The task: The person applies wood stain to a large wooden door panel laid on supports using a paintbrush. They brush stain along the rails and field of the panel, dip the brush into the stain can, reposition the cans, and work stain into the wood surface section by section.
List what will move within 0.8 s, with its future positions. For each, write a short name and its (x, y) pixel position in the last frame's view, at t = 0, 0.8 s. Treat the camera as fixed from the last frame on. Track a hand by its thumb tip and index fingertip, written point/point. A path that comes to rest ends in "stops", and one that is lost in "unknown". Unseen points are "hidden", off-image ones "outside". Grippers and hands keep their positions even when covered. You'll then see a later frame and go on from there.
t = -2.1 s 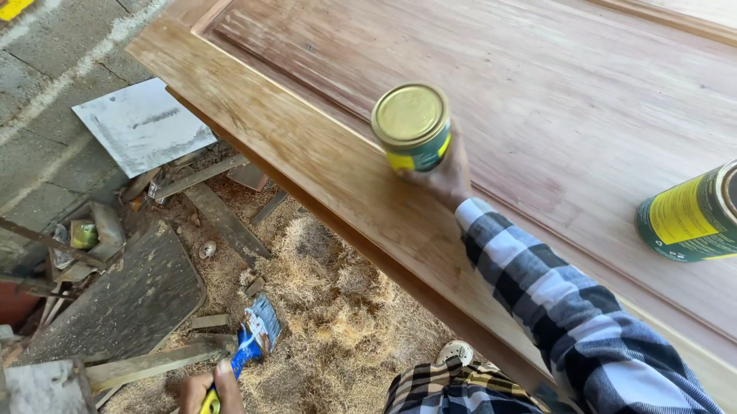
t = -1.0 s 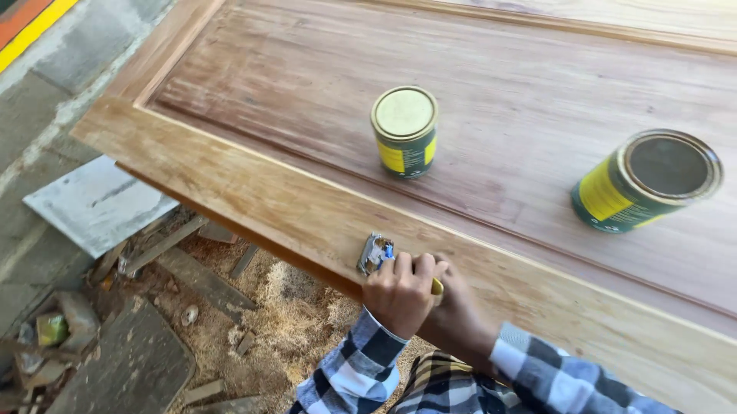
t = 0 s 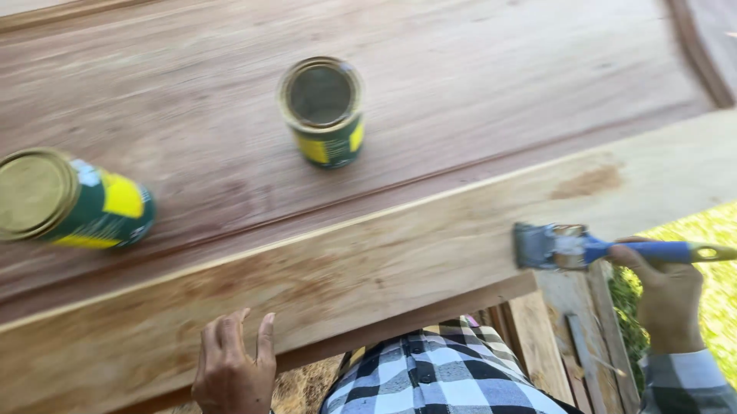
paintbrush with blue and yellow handle: (610, 248) (671, 208)
left hand: (272, 316)/(245, 312) (405, 286)/(393, 280)
right hand: (617, 251)/(620, 248) (693, 199)/(693, 197)

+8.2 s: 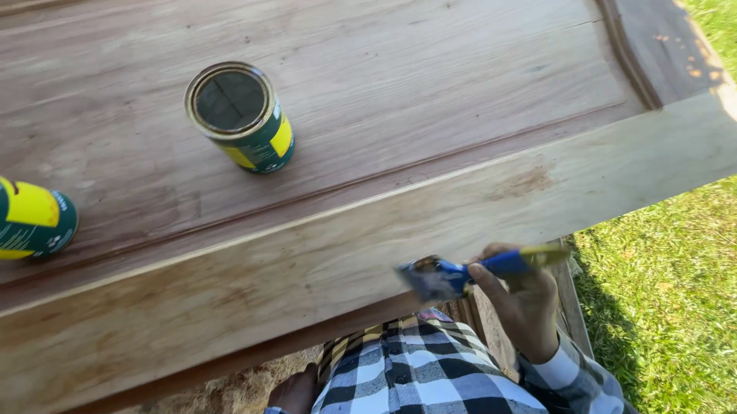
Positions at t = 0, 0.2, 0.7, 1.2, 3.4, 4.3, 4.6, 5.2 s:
open green and yellow stain can: (241, 117) (241, 117) (241, 117) (241, 117) (291, 156) (402, 239) (412, 241) (424, 253)
paintbrush with blue and yellow handle: (474, 271) (396, 271) (626, 223) (378, 305) (126, 303) (340, 365) (367, 332) (420, 272)
right hand: (471, 266)/(479, 254) (413, 266)/(422, 250) (630, 255)/(631, 255) (408, 309)/(384, 283) (298, 199)/(307, 110) (382, 276)/(437, 195) (388, 275)/(450, 203) (398, 290)/(444, 209)

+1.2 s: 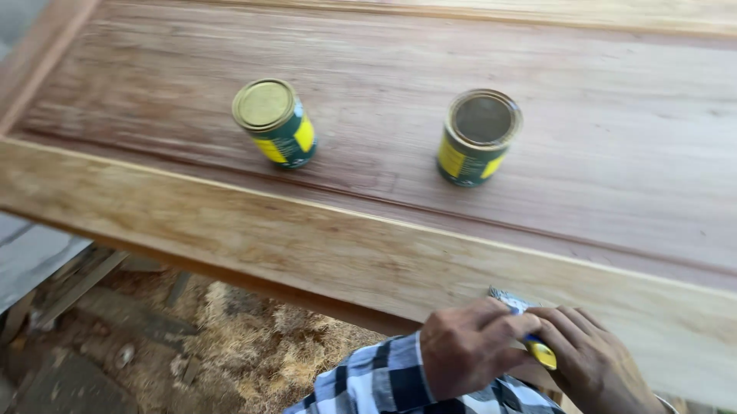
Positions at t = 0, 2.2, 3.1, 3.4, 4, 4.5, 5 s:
open green and yellow stain can: (478, 137) (498, 179) (584, 281) (594, 287) (599, 304) (590, 312) (609, 311)
paintbrush with blue and yellow handle: (524, 329) (357, 227) (544, 328) (567, 320) (607, 310) (622, 310) (621, 303)
left hand: (527, 354)/(526, 317) (316, 252)/(305, 237) (520, 365)/(508, 339) (560, 338)/(550, 321) (616, 332)/(620, 310) (617, 328)/(634, 309) (625, 323)/(640, 298)
right hand: (537, 354)/(527, 318) (476, 215)/(525, 149) (526, 311)/(633, 261) (532, 314)/(647, 274) (535, 332)/(632, 277) (536, 343)/(614, 273) (540, 340)/(637, 282)

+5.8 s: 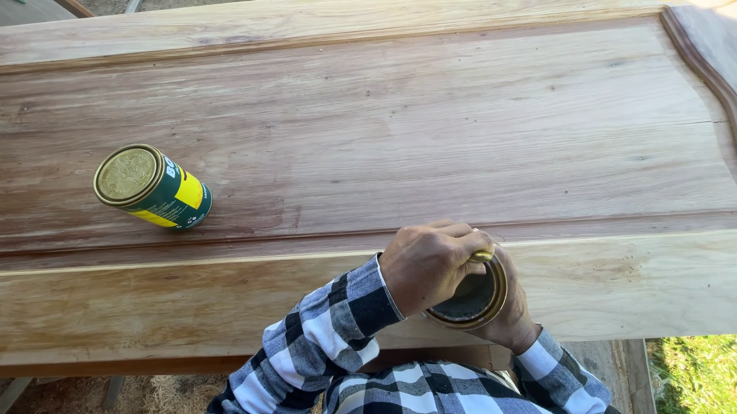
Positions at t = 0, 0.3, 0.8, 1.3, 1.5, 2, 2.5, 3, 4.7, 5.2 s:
open green and yellow stain can: (469, 282) (475, 283) (490, 284) (509, 283) (519, 282) (542, 266) (574, 263) (577, 256) (625, 244) (625, 244)
paintbrush with blue and yellow handle: (478, 259) (482, 268) (507, 267) (543, 292) (548, 303) (582, 282) (615, 273) (627, 267) (347, 202) (237, 202)
left hand: (485, 272)/(491, 251) (489, 284)/(495, 264) (506, 276)/(514, 255) (541, 304)/(554, 282) (548, 303)/(560, 287) (588, 301)/(596, 280) (632, 286)/(627, 282) (636, 269)/(628, 266) (322, 192)/(319, 193) (220, 184)/(217, 189)
right hand: (446, 320)/(488, 245) (447, 321)/(496, 244) (460, 321)/(510, 247) (479, 325)/(531, 246) (499, 327)/(544, 243) (524, 305)/(557, 228) (553, 303)/(599, 222) (557, 298)/(598, 219) (667, 283)/(707, 240) unknown

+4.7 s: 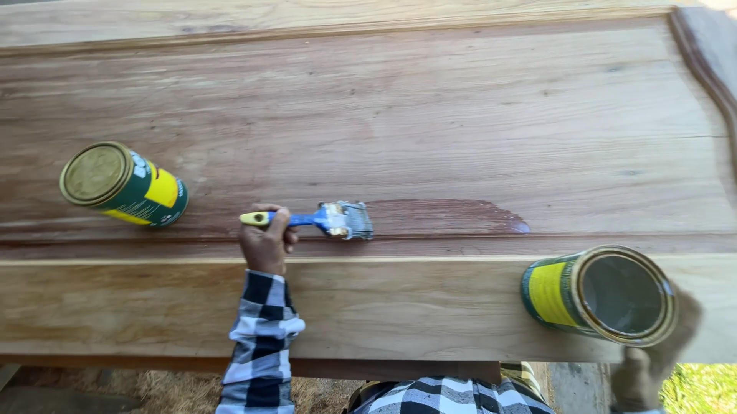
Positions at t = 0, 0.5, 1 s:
paintbrush with blue and yellow handle: (311, 220) (190, 220) (435, 181)
left hand: (284, 209)/(281, 210) (172, 201)/(167, 207) (436, 164)/(432, 167)

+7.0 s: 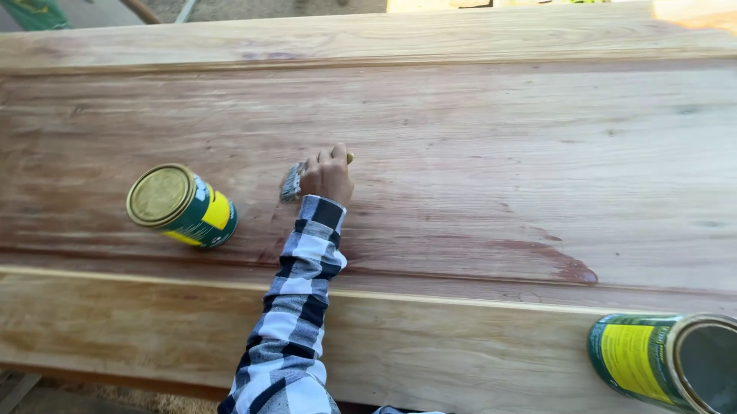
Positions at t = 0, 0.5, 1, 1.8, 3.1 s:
open green and yellow stain can: (668, 362) (668, 362) (668, 362) outside outside
paintbrush with blue and yellow handle: (311, 176) (543, 193) (353, 224) (672, 265) (505, 234)
left hand: (351, 161)/(345, 155) (537, 179)/(535, 180) (355, 211)/(352, 216) (661, 248)/(651, 251) (503, 212)/(500, 221)

